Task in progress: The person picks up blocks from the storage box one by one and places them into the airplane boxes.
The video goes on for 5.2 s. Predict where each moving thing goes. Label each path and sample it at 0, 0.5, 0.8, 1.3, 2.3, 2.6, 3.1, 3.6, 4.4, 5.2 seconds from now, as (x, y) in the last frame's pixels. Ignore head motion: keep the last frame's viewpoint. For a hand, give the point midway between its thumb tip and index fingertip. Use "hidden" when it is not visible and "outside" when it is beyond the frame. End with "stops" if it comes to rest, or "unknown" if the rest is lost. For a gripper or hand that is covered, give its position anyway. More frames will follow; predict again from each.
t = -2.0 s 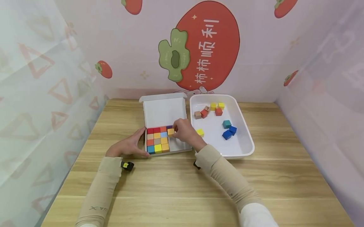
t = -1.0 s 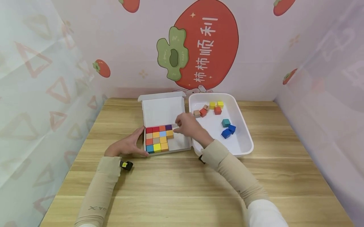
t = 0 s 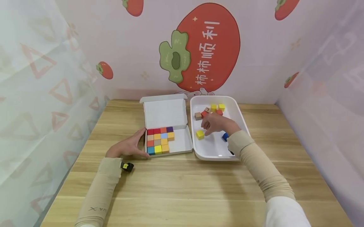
yellow block: (200, 134) (200, 134) (201, 131) (198, 126) (174, 138) (172, 138) stops
right hand: (202, 132) (200, 135) (201, 131) (199, 128) (174, 140) (171, 140) (172, 142) (184, 134) (232, 136) (230, 137)

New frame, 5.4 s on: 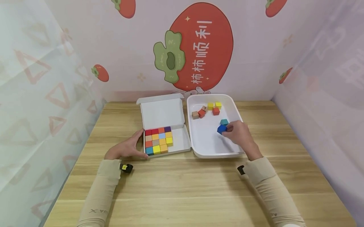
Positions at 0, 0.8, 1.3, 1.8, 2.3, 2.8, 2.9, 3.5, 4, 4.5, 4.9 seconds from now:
blue block: (222, 129) (182, 135) (172, 143) (170, 147) stops
blue block: (229, 128) (229, 128) (229, 128) (229, 128) (229, 128) (229, 128) (229, 128) (230, 127) (228, 127) (212, 121) (193, 120)
right hand: (225, 131) (184, 137) (172, 144) (171, 146) (178, 140) (222, 126) (227, 127) (231, 128) (230, 128) (212, 122) (192, 121)

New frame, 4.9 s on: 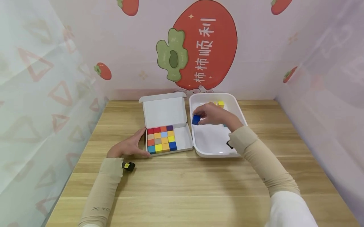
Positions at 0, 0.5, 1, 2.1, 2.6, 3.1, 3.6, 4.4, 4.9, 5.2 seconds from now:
blue block: (196, 120) (180, 121) (176, 125) stops
teal block: (226, 122) (226, 122) (226, 122) (226, 122) (226, 122) (226, 122) (227, 121) (222, 116) (213, 116) (202, 119)
right hand: (195, 121) (178, 122) (175, 127) (179, 121) (206, 112) (227, 115) (228, 120) (223, 117) (213, 118) (202, 121)

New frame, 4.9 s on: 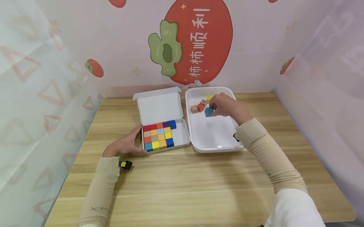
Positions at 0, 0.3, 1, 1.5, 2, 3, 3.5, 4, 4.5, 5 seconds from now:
teal block: (209, 112) (198, 115) (176, 122) (174, 128) stops
right hand: (210, 114) (198, 117) (176, 124) (174, 128) (174, 126) (175, 122) (195, 107) (200, 109) (200, 108) (204, 105)

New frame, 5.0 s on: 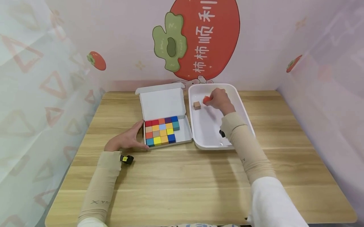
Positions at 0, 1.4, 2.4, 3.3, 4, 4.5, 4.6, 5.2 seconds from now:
red-orange block: (206, 100) (187, 123) (176, 129) stops
right hand: (207, 103) (188, 125) (175, 131) (186, 115) (198, 104) (196, 106) (196, 106) (198, 102)

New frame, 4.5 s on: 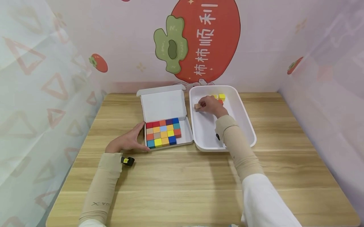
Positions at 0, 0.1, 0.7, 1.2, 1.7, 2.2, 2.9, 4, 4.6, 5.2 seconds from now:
plain wooden block: (197, 107) (197, 107) (199, 103) (198, 107) (190, 120) (180, 132) (178, 137) stops
right hand: (197, 107) (197, 108) (199, 104) (199, 110) (189, 122) (180, 133) (179, 138) (204, 102) stops

